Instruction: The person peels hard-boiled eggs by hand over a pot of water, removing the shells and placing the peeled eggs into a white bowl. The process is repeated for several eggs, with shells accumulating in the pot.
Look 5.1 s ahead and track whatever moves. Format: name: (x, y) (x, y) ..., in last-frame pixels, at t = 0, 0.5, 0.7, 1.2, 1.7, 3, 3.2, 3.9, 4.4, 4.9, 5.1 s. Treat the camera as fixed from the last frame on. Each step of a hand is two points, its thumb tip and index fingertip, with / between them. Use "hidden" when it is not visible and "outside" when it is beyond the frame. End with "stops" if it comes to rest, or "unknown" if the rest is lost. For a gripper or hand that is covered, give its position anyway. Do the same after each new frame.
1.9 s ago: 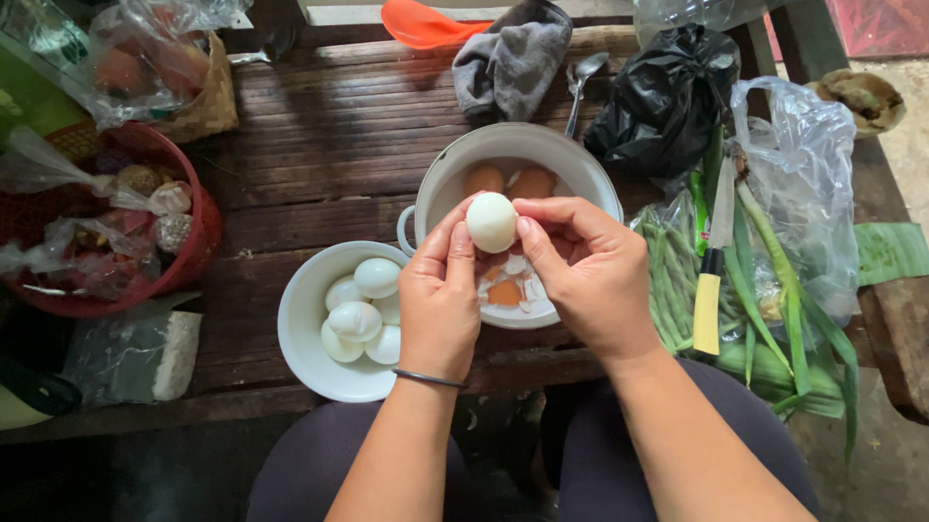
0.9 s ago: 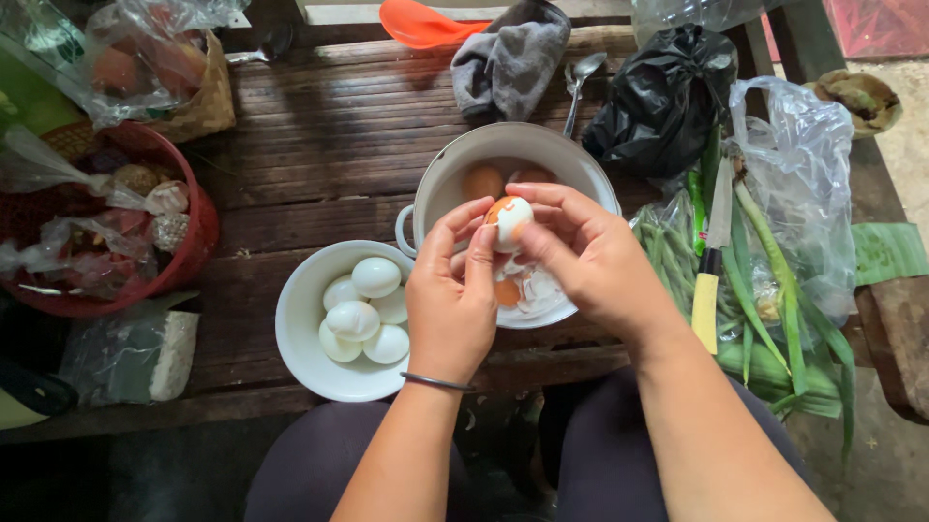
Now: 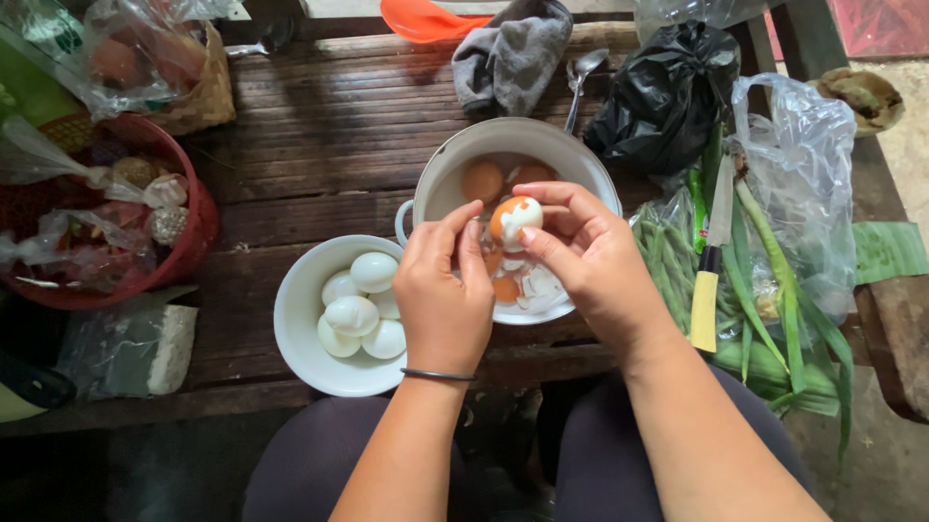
hard-boiled egg: (517, 222) (543, 219) (526, 221) (514, 234) (522, 241) (518, 243) (519, 245) (512, 244) stops
left hand: (472, 229)/(477, 208) (516, 258)/(509, 243) (505, 222)/(506, 203) (501, 209)/(513, 201) (506, 215)/(522, 215) (511, 220)/(519, 207) (509, 220)/(520, 215) (502, 217)/(516, 209) (507, 219)/(521, 208) (525, 234)/(525, 210) (530, 240)/(531, 213)
right hand: (523, 236)/(518, 194) (535, 237)/(543, 188) (526, 240)/(531, 199) (529, 230)/(531, 212) (545, 234)/(552, 230) (528, 237)/(528, 214) (531, 227)/(528, 216) (550, 211)/(531, 200) (523, 240)/(520, 223) (522, 242)/(519, 216) (529, 245)/(533, 228)

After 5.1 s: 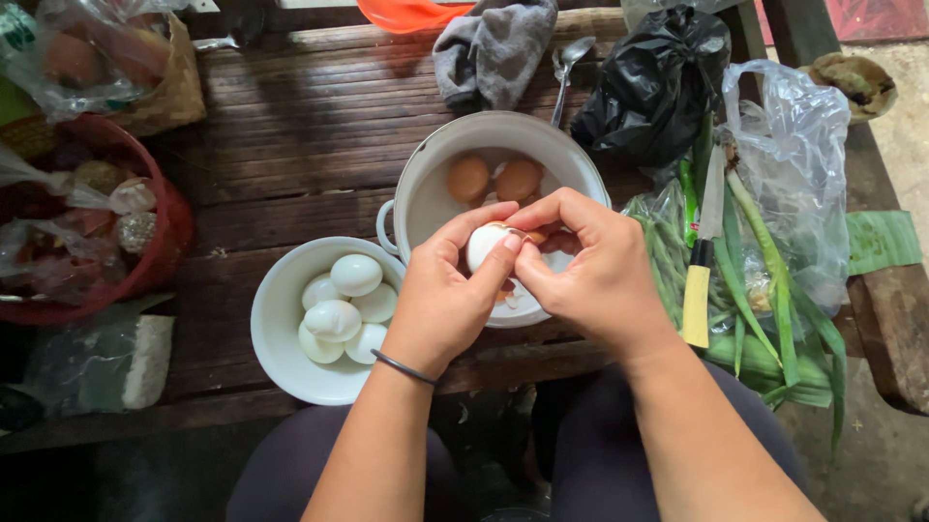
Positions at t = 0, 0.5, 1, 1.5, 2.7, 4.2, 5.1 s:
hard-boiled egg: (491, 248) (480, 266) (517, 226) (504, 258) (388, 319) stops
hard-boiled egg: (518, 178) (518, 178) (518, 178) (518, 178) (504, 225) (538, 241) (523, 234)
left hand: (517, 240)/(517, 211) (468, 264)/(492, 166) (463, 224)/(472, 177) (485, 233)/(489, 197) (390, 354)/(372, 292) (526, 250)/(510, 221) (524, 248)/(515, 205)
right hand: (515, 245)/(520, 227) (568, 217)/(539, 180) (507, 260)/(505, 191) (522, 232)/(503, 227) (506, 251)/(503, 179) (541, 271)/(540, 207) (535, 257)/(533, 208)

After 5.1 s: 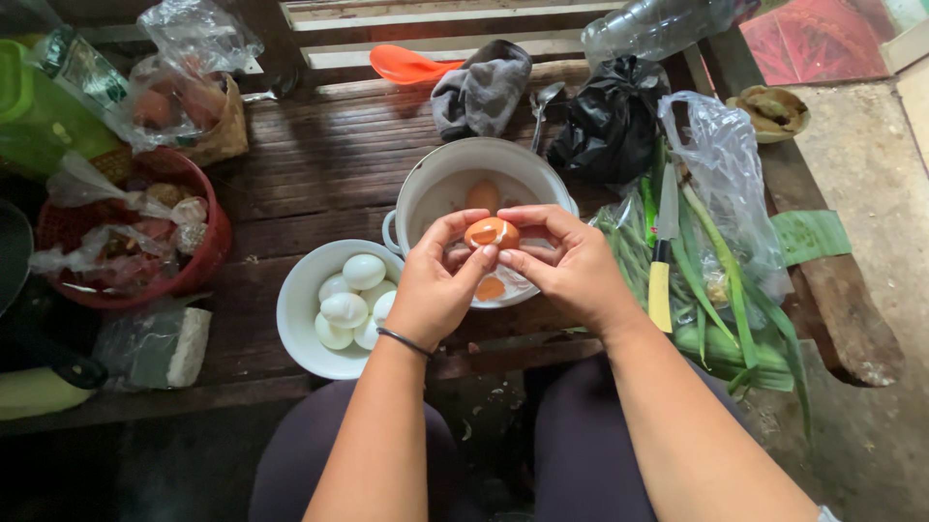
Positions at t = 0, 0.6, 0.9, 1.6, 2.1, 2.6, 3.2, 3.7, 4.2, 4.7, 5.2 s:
hard-boiled egg: (491, 235) (483, 225) (480, 219) (479, 208) (483, 213) (482, 204) (479, 214) (480, 215) (482, 218) (484, 221) (486, 225)
left hand: (494, 249)/(488, 215) (501, 245)/(482, 206) (494, 236)/(480, 199) (489, 225)/(474, 194) (490, 228)/(472, 198) (487, 223)/(479, 187) (491, 221)/(468, 204) (490, 220)/(471, 205) (496, 223)/(475, 209) (490, 221)/(479, 208) (498, 226)/(486, 214)
right hand: (503, 255)/(501, 216) (507, 236)/(500, 221) (519, 219)/(518, 208) (504, 219)/(505, 203) (518, 209)/(520, 203) (502, 219)/(506, 199) (496, 221)/(506, 221) (501, 217)/(505, 205) (503, 220)/(511, 215) (520, 210)/(511, 201) (509, 217)/(516, 214)

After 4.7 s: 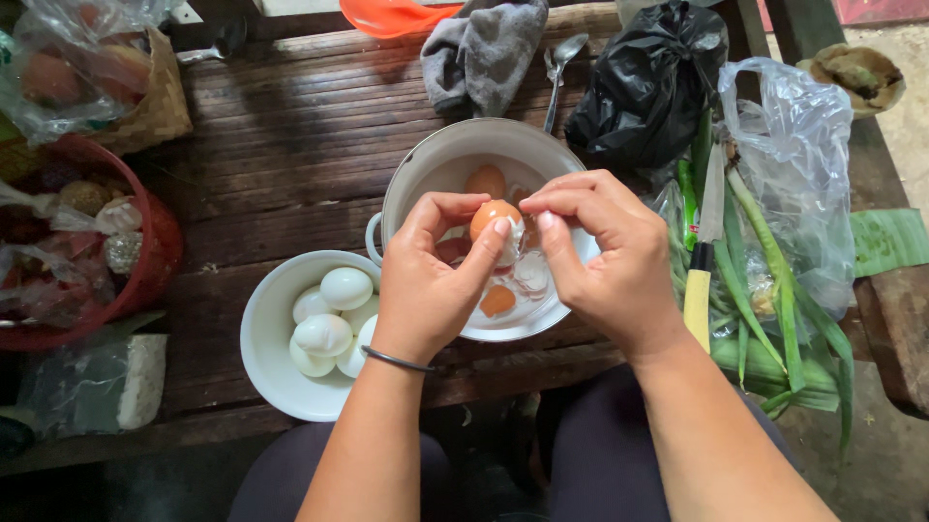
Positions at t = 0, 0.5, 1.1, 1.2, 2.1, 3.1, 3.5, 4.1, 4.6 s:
right hand: (545, 214)/(533, 203) (529, 221)/(538, 219) (526, 229)/(532, 206) (513, 231)/(518, 211) (521, 230)/(521, 216) (522, 228)/(521, 206) (514, 228)/(528, 224) (514, 234)/(521, 195) (524, 221)/(540, 218)

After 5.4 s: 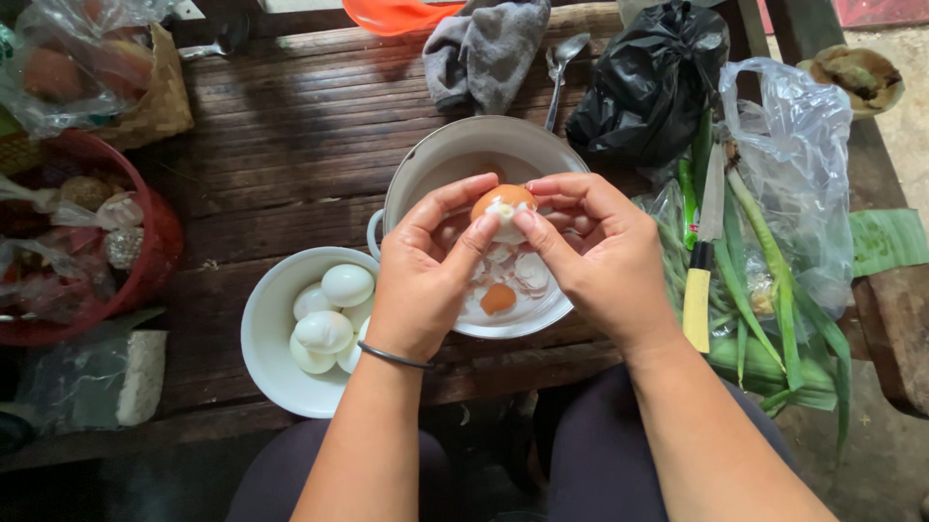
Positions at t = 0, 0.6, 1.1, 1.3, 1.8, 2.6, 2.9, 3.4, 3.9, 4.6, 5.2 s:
hard-boiled egg: (504, 212) (503, 233) (506, 233) (512, 241) (486, 228) (493, 238) (482, 226) (502, 227) (502, 234) (501, 241) (491, 219)
left hand: (494, 223)/(492, 181) (495, 216)/(503, 202) (499, 218)/(510, 198) (510, 225)/(514, 212) (460, 202)/(482, 192) (473, 208)/(495, 203) (455, 198)/(479, 191) (499, 219)/(503, 191) (495, 219)/(499, 197) (489, 214)/(513, 207) (463, 199)/(491, 180)
right hand: (522, 220)/(528, 191) (534, 218)/(546, 215) (527, 224)/(523, 208) (528, 229)/(530, 215) (555, 212)/(540, 198) (537, 218)/(530, 206) (512, 230)/(516, 206) (524, 224)/(531, 208) (531, 215)/(532, 201) (551, 208)/(539, 195) (525, 239)/(517, 203)

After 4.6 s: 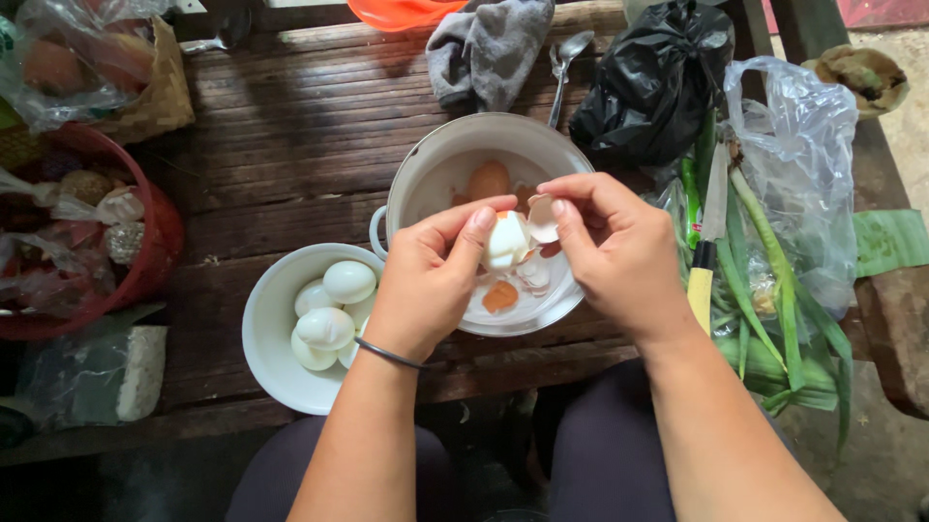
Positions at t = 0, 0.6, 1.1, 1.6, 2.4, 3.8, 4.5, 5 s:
hard-boiled egg: (504, 239) (494, 217) (483, 204) (470, 189) (492, 202) (476, 221) (315, 295) (330, 316)
hard-boiled egg: (489, 180) (489, 180) (489, 180) hidden hidden hidden (498, 184) (500, 224)
left hand: (492, 212)/(516, 206) (466, 197)/(494, 178) (446, 190)/(473, 169) (441, 179)/(451, 157) (475, 197)/(473, 174) (492, 238)/(471, 184) (333, 313)/(310, 255) (338, 343)/(326, 277)
right hand: (554, 207)/(542, 194) (529, 238)/(521, 202) (554, 215)/(544, 216) (532, 221)/(532, 204) (520, 228)/(514, 169) (490, 264)/(501, 167) (506, 205)/(506, 156) (497, 250)/(487, 179)

